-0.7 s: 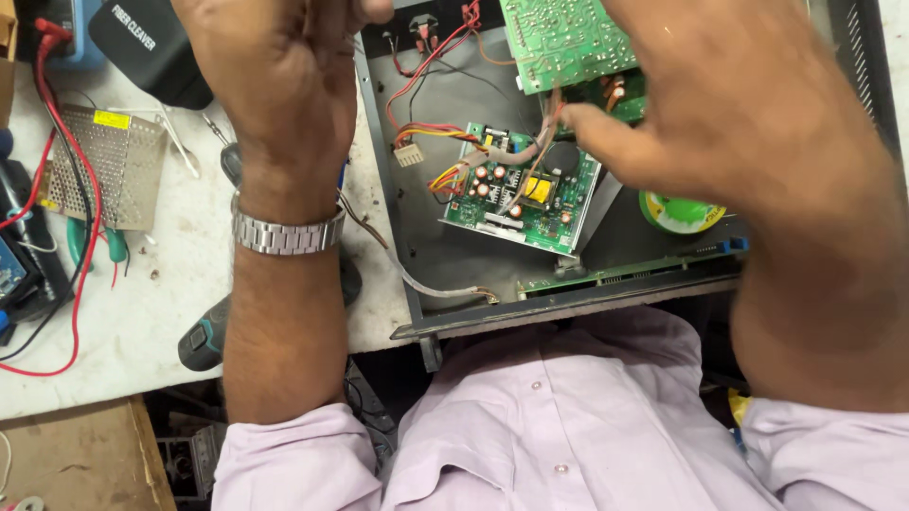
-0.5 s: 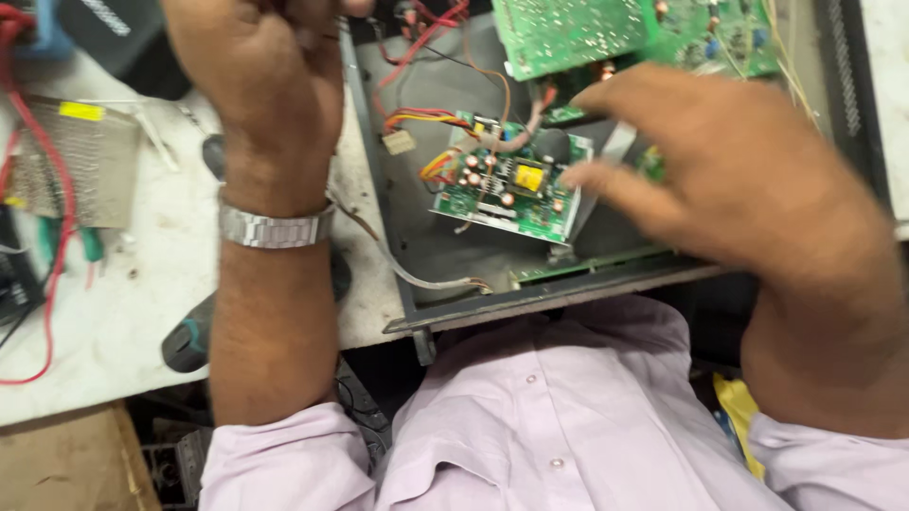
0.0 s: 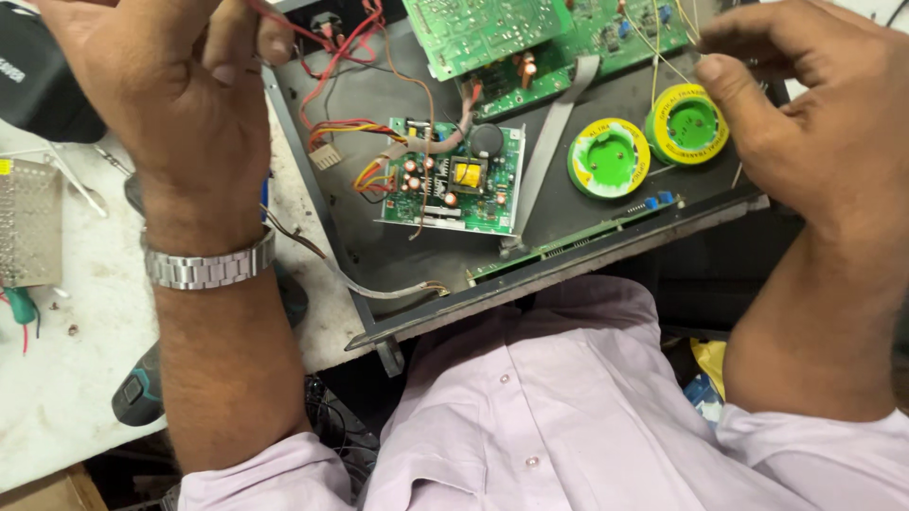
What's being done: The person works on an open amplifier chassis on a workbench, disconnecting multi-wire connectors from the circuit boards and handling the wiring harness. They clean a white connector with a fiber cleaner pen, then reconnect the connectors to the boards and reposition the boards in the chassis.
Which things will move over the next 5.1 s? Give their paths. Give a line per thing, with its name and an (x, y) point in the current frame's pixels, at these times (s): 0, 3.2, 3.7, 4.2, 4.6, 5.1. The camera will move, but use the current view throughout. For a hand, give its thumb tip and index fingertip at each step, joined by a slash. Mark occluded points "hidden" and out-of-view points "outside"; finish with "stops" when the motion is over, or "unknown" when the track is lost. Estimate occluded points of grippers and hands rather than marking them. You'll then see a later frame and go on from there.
white plastic wire connector: hidden outside outside (397, 2) (425, 1) (422, 19)
black metal tweezers: hidden outside outside (320, 33) (330, 41) (340, 55)
green circuit board with solder side up: (487, 28) hidden hidden outside stops
left hand: outside/(226, 17) outside outside (390, 31)/outside (391, 27)/(376, 7) (389, 28)/(375, 28)

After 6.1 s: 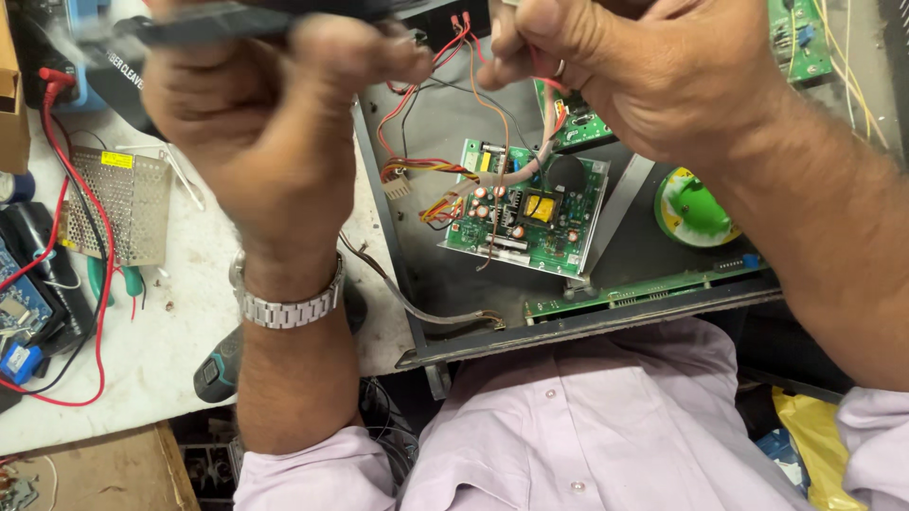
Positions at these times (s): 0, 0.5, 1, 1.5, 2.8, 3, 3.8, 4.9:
white plastic wire connector: (511, 3) (483, 15) (499, 18) (500, 41) (511, 68) (512, 79) (514, 81) (479, 15)
black metal tweezers: (256, 23) (285, 40) (296, 39) (312, 42) (318, 69) (320, 71) (326, 56) (356, 44)
left hand: (327, 38)/(300, 25) (410, 44)/(358, 18) (419, 46)/(357, 19) (426, 50)/(382, 27) (426, 63)/(392, 41) (434, 72)/(399, 56) (442, 79)/(408, 62) (468, 43)/outside
right hand: (539, 23)/(525, 46) (523, 36)/(507, 50) (509, 44)/(517, 50) (529, 57)/(516, 53) (517, 86)/(499, 51) (519, 93)/(491, 55) (511, 92)/(511, 69) (519, 37)/outside

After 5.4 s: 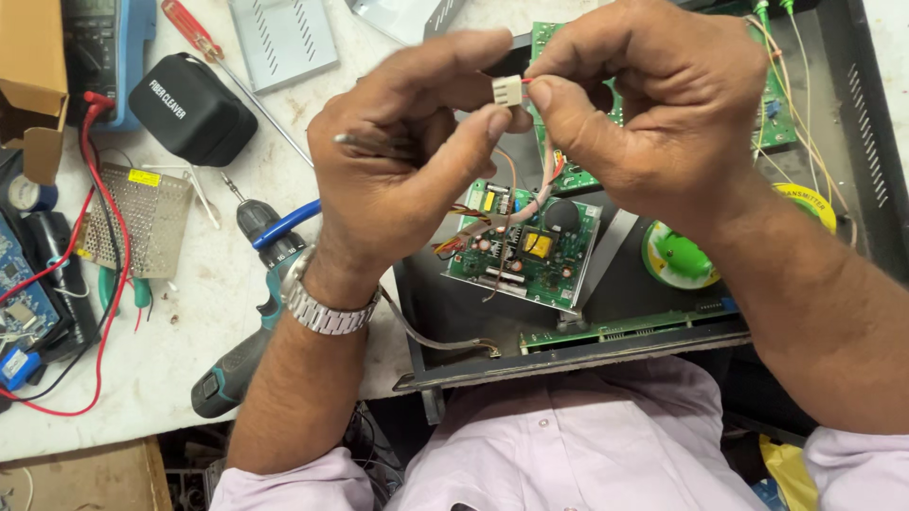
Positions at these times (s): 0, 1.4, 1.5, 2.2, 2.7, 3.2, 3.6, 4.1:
black metal tweezers: (369, 142) (360, 128) (359, 97) (362, 125) (393, 156) (430, 200) (420, 196) (439, 217)
left hand: (497, 118)/(494, 63) (480, 111)/(471, 92) (471, 108)/(453, 89) (459, 124)/(423, 96) (498, 138)/(453, 109) (518, 136)/(481, 121) (516, 144)/(480, 123) (519, 153)/(484, 129)
right hand: (540, 83)/(548, 76) (521, 110)/(510, 65) (517, 113)/(517, 77) (510, 113)/(517, 85) (516, 112)/(522, 90) (521, 98)/(514, 86) stops

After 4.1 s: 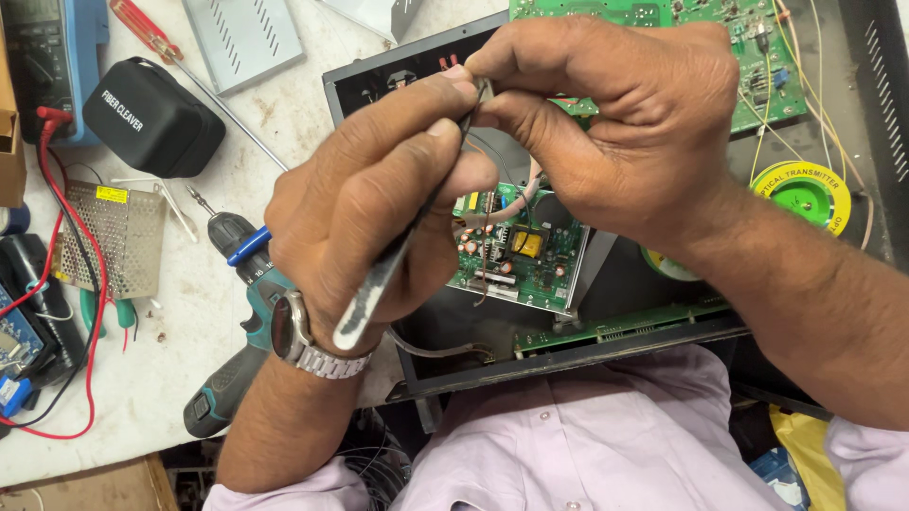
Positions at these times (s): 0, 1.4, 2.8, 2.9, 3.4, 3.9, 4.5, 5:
white plastic wire connector: (484, 89) (465, 110) (471, 57) (467, 54) (473, 64) (499, 69) (495, 74) (466, 88)
black metal tweezers: (402, 234) (293, 68) (291, 55) (288, 53) (297, 70) (332, 104) (343, 111) (292, 134)
left hand: (489, 155)/(444, 132) (391, 70)/(380, 82) (382, 60)/(375, 45) (382, 55)/(371, 43) (405, 73)/(381, 65) (436, 99)/(406, 81) (450, 105)/(423, 81) (405, 99)/(400, 93)
right hand: (494, 89)/(487, 75) (478, 117)/(471, 91) (506, 76)/(508, 55) (496, 68)/(485, 43) (498, 79)/(479, 42) (514, 89)/(506, 50) (502, 96)/(504, 53) (475, 90)/(463, 57)

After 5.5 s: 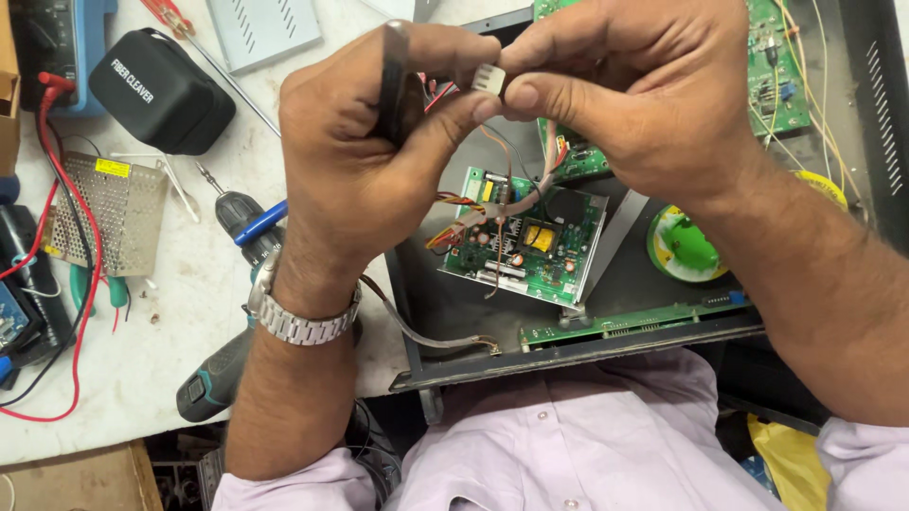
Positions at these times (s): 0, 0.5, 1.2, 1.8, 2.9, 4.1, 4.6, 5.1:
white plastic wire connector: (489, 80) (487, 81) (480, 80) (465, 70) (491, 98) (519, 91) (523, 79) (517, 85)
black metal tweezers: (392, 78) (382, 81) (429, 75) (380, 53) (379, 88) (354, 58) (335, 77) (355, 103)
left hand: (500, 86)/(486, 45) (485, 97)/(467, 71) (504, 84)/(475, 61) (488, 86)/(465, 49) (493, 118)/(468, 89) (450, 106)/(416, 61) (402, 96)/(401, 59) (453, 116)/(425, 61)
right hand: (519, 85)/(521, 60) (526, 74)/(532, 72) (515, 70)/(530, 72) (502, 67)/(506, 77) (519, 76)/(530, 83) (526, 107)/(535, 66) (529, 86)/(531, 60) (532, 98)/(533, 64)

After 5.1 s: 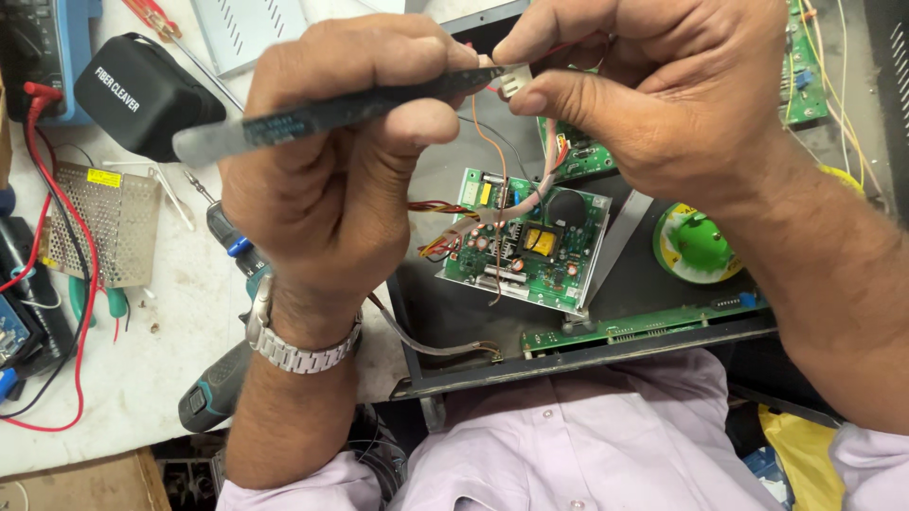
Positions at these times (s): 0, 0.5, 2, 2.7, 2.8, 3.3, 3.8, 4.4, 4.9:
white plastic wire connector: (514, 81) (511, 79) (530, 82) (481, 92) (513, 51) (502, 91) (455, 114) (462, 73) (472, 86)
black metal tweezers: (338, 111) (369, 131) (365, 108) (290, 108) (154, 110) (378, 121) (317, 141) (319, 120) (328, 122)
left hand: (444, 121)/(412, 62) (468, 127)/(447, 79) (458, 106)/(440, 71) (289, 110)/(341, 80) (277, 102)/(324, 64) (503, 102)/(477, 64) (464, 114)/(443, 66) (465, 103)/(446, 39) (467, 114)/(455, 57)
right hand: (531, 95)/(532, 58) (511, 86)/(513, 54) (524, 86)/(521, 63) (491, 95)/(499, 73) (511, 69)/(518, 42) (528, 91)/(543, 61) (521, 84)/(532, 78) (528, 81)/(540, 70) (532, 80)/(541, 79)

